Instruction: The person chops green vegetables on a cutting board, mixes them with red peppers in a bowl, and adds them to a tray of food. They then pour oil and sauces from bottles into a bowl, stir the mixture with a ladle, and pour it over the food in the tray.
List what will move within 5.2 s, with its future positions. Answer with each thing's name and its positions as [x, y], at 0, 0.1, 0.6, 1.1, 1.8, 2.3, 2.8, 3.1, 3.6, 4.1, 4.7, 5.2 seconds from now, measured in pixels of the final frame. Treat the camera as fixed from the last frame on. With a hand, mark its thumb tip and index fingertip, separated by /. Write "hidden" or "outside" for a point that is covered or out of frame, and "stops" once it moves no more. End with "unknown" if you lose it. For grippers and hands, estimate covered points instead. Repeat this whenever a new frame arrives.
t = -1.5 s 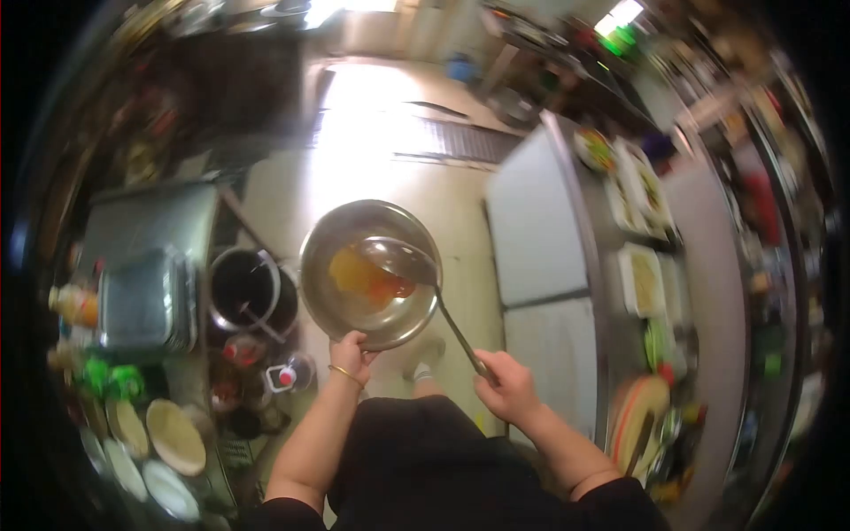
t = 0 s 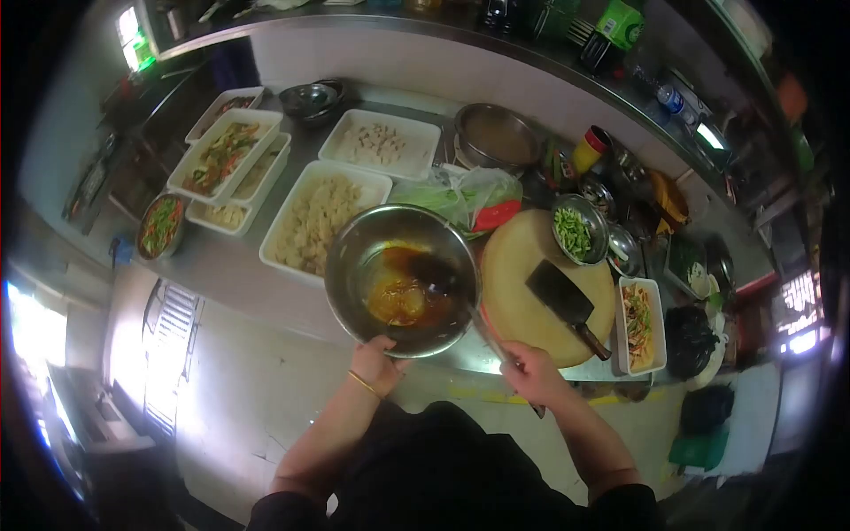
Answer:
large stainless steel mixing bowl: [401, 281] [407, 266] [457, 237] [458, 239] [415, 298] [420, 310] [416, 276] [422, 282] [419, 271] [427, 280] stops
long-handled metal ladle: [471, 308] [479, 275] [511, 275] [511, 277] [503, 322] [505, 311] [477, 295] [487, 284] [489, 293] [479, 299] [458, 302] [509, 320]
green-labelled plastic bottle of dark sauce: [611, 33] [611, 33] [611, 33] [611, 33] [611, 33] [611, 33] [611, 33] [611, 33] [611, 33] [611, 33] [611, 33] [607, 59]
left hand: [390, 341]/[394, 324] [387, 323]/[391, 305] [420, 294]/[423, 272] [425, 298]/[423, 275] [400, 357]/[399, 337] [408, 365]/[414, 355] [395, 332]/[398, 322] [399, 330]/[399, 318] [394, 324]/[390, 307] [400, 329]/[405, 324] [625, 105]/[602, 21] [645, 84]/[626, 50]
right hand: [503, 368]/[500, 348] [500, 348]/[498, 330] [509, 348]/[517, 331] [518, 353]/[523, 333] [520, 370]/[518, 347] [527, 375]/[525, 356] [496, 359]/[500, 336] [501, 354]/[498, 332] [500, 359]/[501, 340] [493, 356]/[494, 341] [474, 354]/[476, 338] [526, 357]/[523, 341]

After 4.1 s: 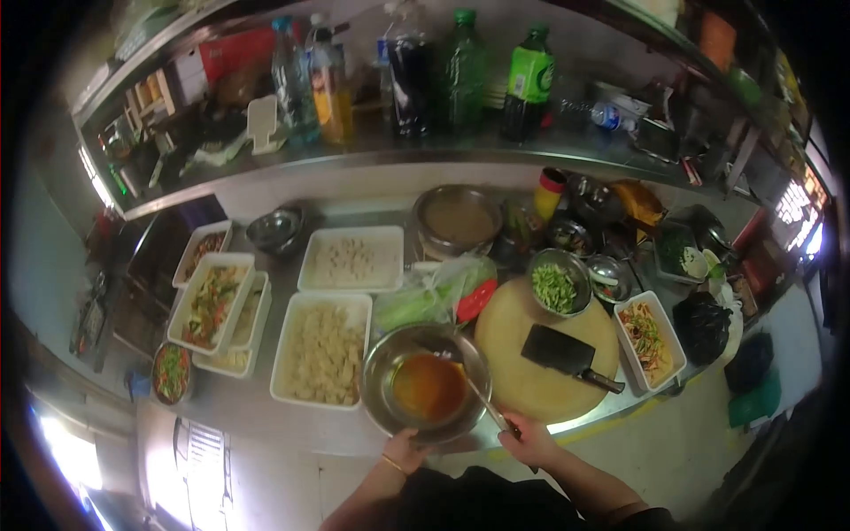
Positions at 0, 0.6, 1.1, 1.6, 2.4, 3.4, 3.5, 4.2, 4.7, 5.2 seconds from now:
long-handled metal ladle: [475, 392] [457, 399] [509, 400] [491, 363] [498, 368] [497, 383] [493, 383] [479, 385] [485, 364] [482, 370]
green-labelled plastic bottle of dark sauce: [527, 85] [527, 85] [524, 133] [362, 396] [347, 414] [549, 83] [551, 86] [551, 86] hidden hidden
clear bottle of yellow oil: [331, 90] [331, 90] [331, 90] [331, 90] [331, 90] [331, 90] [331, 90] [321, 80] [347, 349] [378, 409]
left hand: [415, 430]/[420, 423] [550, 182]/[502, 100] [565, 147]/[538, 114] [382, 401]/[384, 388] [369, 409]/[369, 405] [574, 102]/[532, 67] [566, 113]/[526, 67] [350, 92]/[312, 85] [364, 373]/[353, 341] [382, 436]/[370, 416]
right hand: [501, 437]/[500, 423] [485, 439]/[484, 424] [535, 426]/[528, 412] [528, 396]/[518, 386] [532, 395]/[520, 383] [530, 415]/[518, 401] [528, 417]/[516, 406] [514, 418]/[502, 404] [520, 405]/[508, 393] [520, 410]/[507, 398]

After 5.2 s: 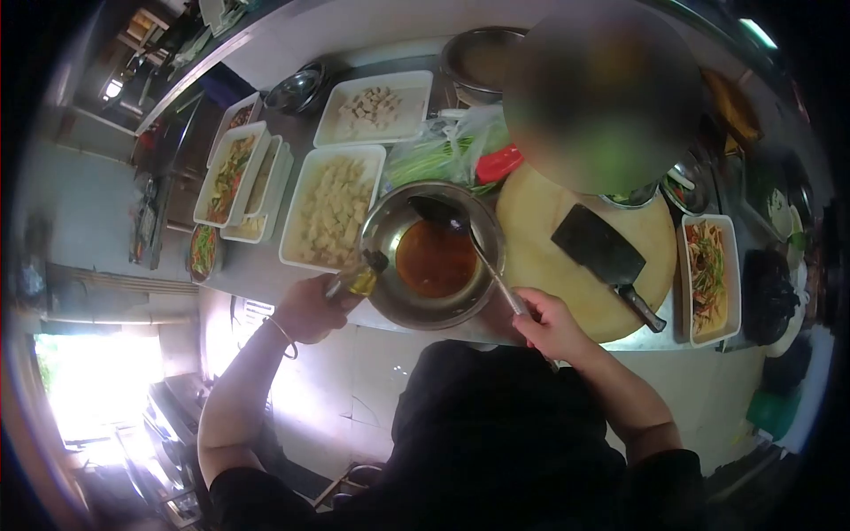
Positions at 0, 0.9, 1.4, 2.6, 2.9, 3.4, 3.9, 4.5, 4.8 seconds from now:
long-handled metal ladle: [482, 254] [494, 270] [488, 264] [484, 288] [477, 270] [480, 257] [482, 261] [477, 271] [477, 269]
clear bottle of yellow oil: [348, 284] [214, 66] outside hidden hidden hidden hidden hidden hidden
white plastic tray for cucumber and red pepper salad: [228, 174] hidden hidden [232, 179] [220, 205] [316, 293] [341, 265] [332, 252] [293, 251]
left hand: [345, 316]/[342, 291] [232, 77]/[227, 39] outside [219, 215]/[221, 205] [209, 267]/[217, 252] [274, 358]/[274, 337] [310, 328]/[271, 295] [260, 331]/[247, 308] [245, 312]/[220, 296]
right hand: [517, 319]/[508, 297] [520, 320]/[514, 302] [509, 319]/[508, 301] [502, 341]/[499, 335] [488, 316]/[486, 298] [514, 307]/[507, 287] [515, 309]/[509, 292] [505, 317]/[498, 291] [502, 312]/[495, 289]

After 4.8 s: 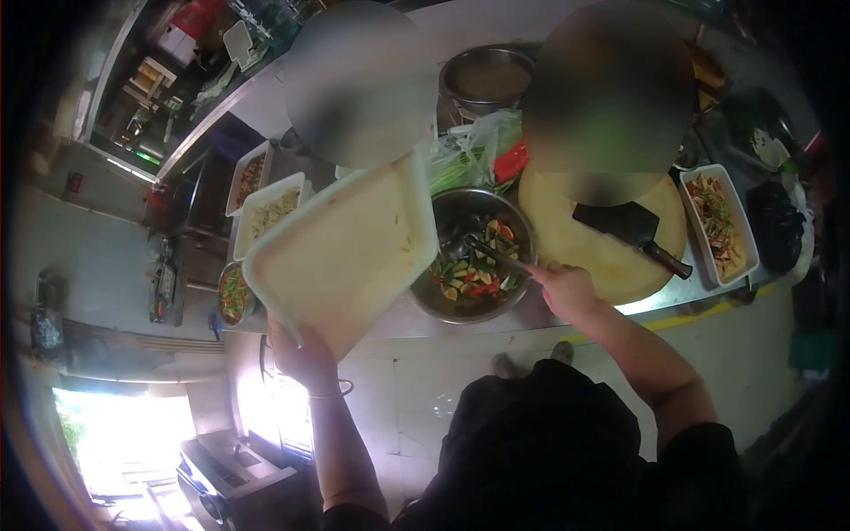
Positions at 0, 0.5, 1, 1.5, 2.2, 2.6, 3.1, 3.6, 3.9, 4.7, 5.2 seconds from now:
large stainless steel mixing bowl: [471, 255] [471, 255] [471, 255] [471, 255] [471, 255] [471, 255] [471, 255] [464, 261] [479, 248] [499, 241] [539, 222]
long-handled metal ladle: [511, 262] [511, 262] [517, 266] [523, 270] [523, 270] [523, 270] [523, 270] [531, 260] [529, 278] [588, 244] [594, 259]
white plastic tray for cucumber and red pepper salad: [344, 255] [328, 287] [564, 213] [749, 235] [730, 225] stops
left hand: [300, 318]/[272, 304] [347, 351]/[344, 341] [510, 292]/[504, 262] [726, 262]/[716, 234] [707, 250]/[695, 228] [709, 266]/[692, 250] [510, 344]/[515, 334] [487, 313]/[480, 295] [502, 318]/[496, 296] [513, 305]/[512, 285] [541, 295]/[536, 274]
right hand: [545, 290]/[534, 269] [533, 313]/[530, 281] [717, 276]/[718, 245] [778, 266]/[774, 249] [762, 248]/[756, 235] [773, 250]/[781, 234] [619, 292]/[605, 259] [600, 279]/[573, 266] [607, 290]/[578, 280] [655, 263]/[628, 251] [657, 281]/[630, 267]

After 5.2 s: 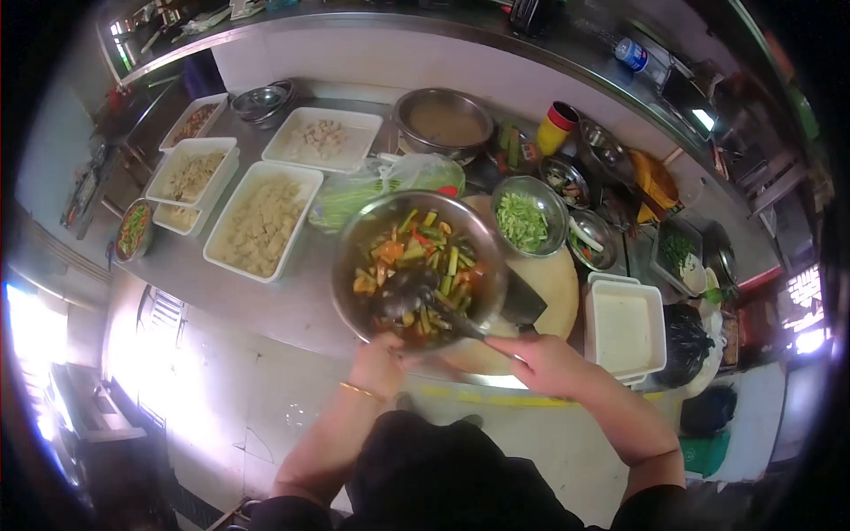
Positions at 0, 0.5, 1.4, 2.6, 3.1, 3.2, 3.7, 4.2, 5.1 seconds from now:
large stainless steel mixing bowl: [418, 271] [412, 274] [487, 273] [646, 283] [641, 274] [644, 275] [647, 284] [648, 284] [658, 270]
long-handled metal ladle: [458, 323] [483, 312] [556, 337] [690, 359] [665, 363] [665, 366] [661, 375] [673, 374] [684, 376]
left hand: [395, 339]/[399, 319] [393, 351]/[396, 329] [454, 343]/[461, 326] [631, 313]/[626, 298] [620, 297]/[621, 272] [626, 298]/[625, 270] [624, 301]/[632, 264] [625, 303]/[631, 267] [644, 313]/[643, 290]
right hand: [517, 363]/[491, 341] [532, 359]/[511, 334] [603, 396]/[588, 372] [688, 414]/[693, 391] [660, 420]/[664, 398] [658, 421]/[663, 399] [650, 428]/[655, 407] [660, 431]/[664, 409] [664, 426]/[668, 404]

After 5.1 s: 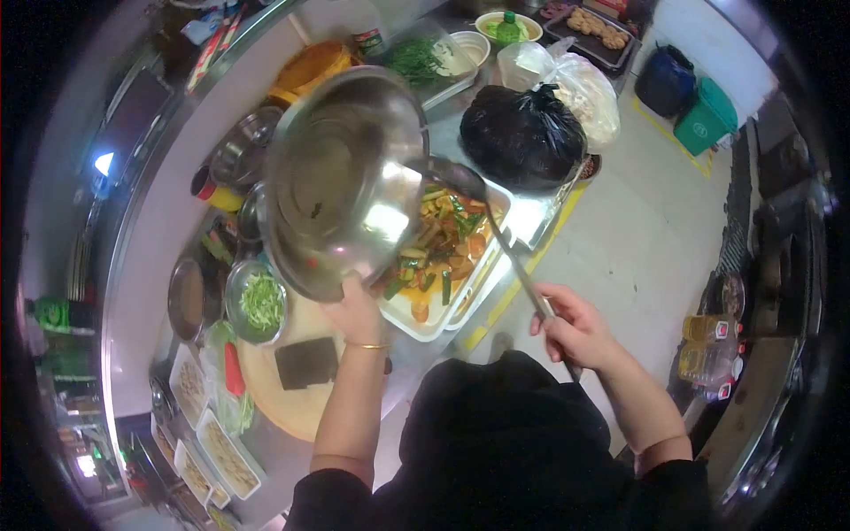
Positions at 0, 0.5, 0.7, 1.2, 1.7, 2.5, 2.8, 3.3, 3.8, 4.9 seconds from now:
large stainless steel mixing bowl: [345, 183] [288, 438] [307, 487] [274, 454] [267, 450] stops
long-handled metal ladle: [502, 242] [337, 463] [342, 497] [300, 469] [294, 465] stops
left hand: [356, 272]/[332, 254] [336, 480]/[327, 463] [350, 505]/[346, 498] [305, 487]/[313, 477] [319, 500]/[330, 485] [371, 514]/[374, 502] [387, 519]/[388, 509] [313, 505]/[317, 497] [290, 494]/[289, 490] [272, 520]/[275, 512]
right hand: [546, 327]/[529, 288] [368, 458]/[363, 456] [354, 458]/[351, 454] [402, 278]/[400, 272] [396, 260]/[394, 256] [249, 212]/[247, 206] [234, 275]/[228, 274] [223, 381]/[214, 380] [203, 408]/[199, 404] [303, 417]/[292, 414]

